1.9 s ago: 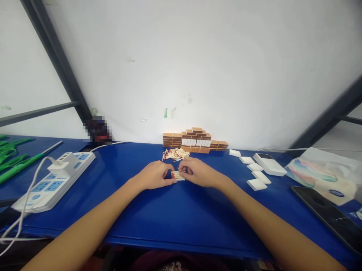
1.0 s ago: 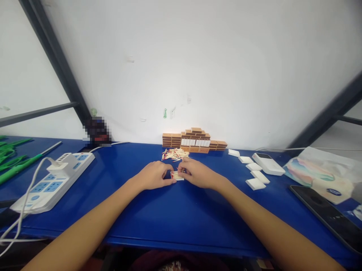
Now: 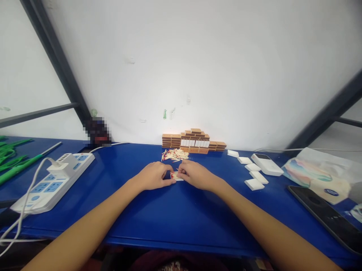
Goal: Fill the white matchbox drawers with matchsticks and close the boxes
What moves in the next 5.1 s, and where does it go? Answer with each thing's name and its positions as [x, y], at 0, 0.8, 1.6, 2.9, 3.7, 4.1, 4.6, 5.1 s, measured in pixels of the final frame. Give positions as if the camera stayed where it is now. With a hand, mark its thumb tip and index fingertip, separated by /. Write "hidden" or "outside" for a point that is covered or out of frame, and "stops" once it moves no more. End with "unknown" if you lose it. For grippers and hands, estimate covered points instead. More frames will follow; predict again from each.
right hand: [179, 174]/[181, 176] [179, 174]/[176, 175] [180, 174]/[180, 177] [185, 170]/[187, 172] [181, 172]/[183, 175] [188, 160]/[189, 161] [189, 162]/[192, 163] [179, 172]/[180, 173]

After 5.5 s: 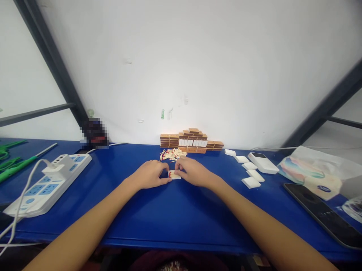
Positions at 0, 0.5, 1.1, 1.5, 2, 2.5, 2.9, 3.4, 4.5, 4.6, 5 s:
right hand: [176, 170]/[177, 171] [180, 162]/[183, 163] [178, 170]/[180, 172] [178, 162]/[179, 163] [177, 162]/[178, 163] [183, 164]/[185, 164] [182, 166]/[185, 167] [182, 165]/[185, 168] [178, 173]/[179, 174] [177, 174]/[179, 175] [183, 162]/[185, 165]

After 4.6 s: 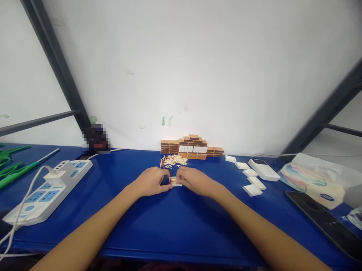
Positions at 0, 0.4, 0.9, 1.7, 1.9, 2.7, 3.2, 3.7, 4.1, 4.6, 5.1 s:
right hand: [178, 180]/[180, 182] [184, 169]/[186, 171] [183, 167]/[179, 168] [186, 166]/[187, 168] [182, 170]/[183, 172] [182, 167]/[183, 169] [183, 166]/[185, 167] [180, 173]/[183, 175] [180, 176]/[181, 177] [185, 165]/[187, 168] [183, 164]/[184, 164]

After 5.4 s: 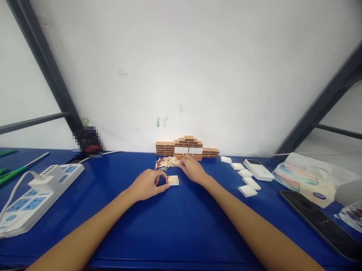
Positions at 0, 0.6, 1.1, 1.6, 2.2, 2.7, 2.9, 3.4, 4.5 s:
white matchbox drawer: [173, 181] [166, 175] [166, 176] [169, 179] [168, 180] [168, 176] [169, 179] stops
left hand: [168, 186]/[166, 181] [163, 180]/[160, 177] [162, 180]/[159, 177] [165, 184]/[163, 180] [165, 185]/[163, 180] [165, 182]/[161, 179] [166, 184]/[163, 180] [165, 183]/[162, 179] [167, 185]/[163, 181]
right hand: [179, 165]/[180, 167] [178, 166]/[180, 167] [185, 166]/[186, 168] [175, 177]/[176, 178] [173, 179]/[174, 181] [183, 165]/[184, 169] [176, 167]/[179, 169] [175, 169]/[177, 171] [173, 168]/[175, 169]

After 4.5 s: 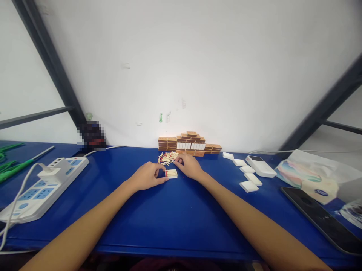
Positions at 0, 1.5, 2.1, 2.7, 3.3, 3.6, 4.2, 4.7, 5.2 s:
white matchbox drawer: [171, 174] [173, 175] [173, 175] [173, 175] [173, 175] [174, 175] [182, 162] [181, 166] [181, 166]
brown matchbox sleeve: [217, 145] [217, 145] [217, 145] [205, 139] [172, 165] [166, 158] [166, 162] [167, 165] [168, 167]
left hand: [170, 179]/[166, 174] [169, 180]/[168, 173] [170, 179]/[169, 175] [171, 173]/[169, 155] [170, 172]/[170, 160] [165, 165]/[163, 156] [165, 169]/[163, 159] [165, 171]/[164, 161] [166, 172]/[166, 162]
right hand: [176, 162]/[177, 163] [176, 170]/[177, 171] [224, 146]/[224, 150] [209, 138]/[211, 145] [174, 165]/[179, 171] [176, 180]/[177, 167] [184, 167]/[183, 159] [185, 172]/[181, 163] [185, 171]/[181, 162]

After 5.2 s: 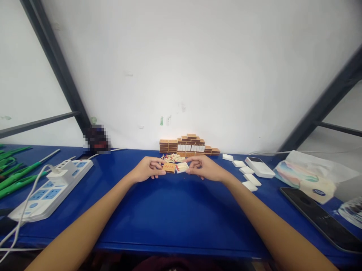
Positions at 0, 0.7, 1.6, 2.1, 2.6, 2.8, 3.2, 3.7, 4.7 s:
white matchbox drawer: [182, 167] [179, 165] [173, 161] hidden hidden hidden hidden hidden [30, 33]
brown matchbox sleeve: [169, 168] [169, 164] [172, 161] [171, 145] [173, 138] stops
white matchbox drawer: [228, 157] [228, 157] [228, 157] [228, 157] [228, 157] [228, 157] [227, 155] [192, 165] [174, 180]
left hand: [167, 173]/[167, 163] [166, 162]/[166, 159] [170, 162]/[169, 157] [170, 150]/[170, 145] [172, 141]/[170, 137] [172, 141]/[170, 137] [173, 164]/[171, 166] [170, 175]/[168, 172] [171, 184]/[172, 178]
right hand: [185, 172]/[182, 164] [181, 169]/[181, 161] [172, 172]/[170, 160] [179, 165]/[179, 155] [184, 163]/[182, 164] [189, 160]/[186, 162] [227, 155]/[228, 154] [197, 167]/[197, 169] [181, 163]/[181, 161]

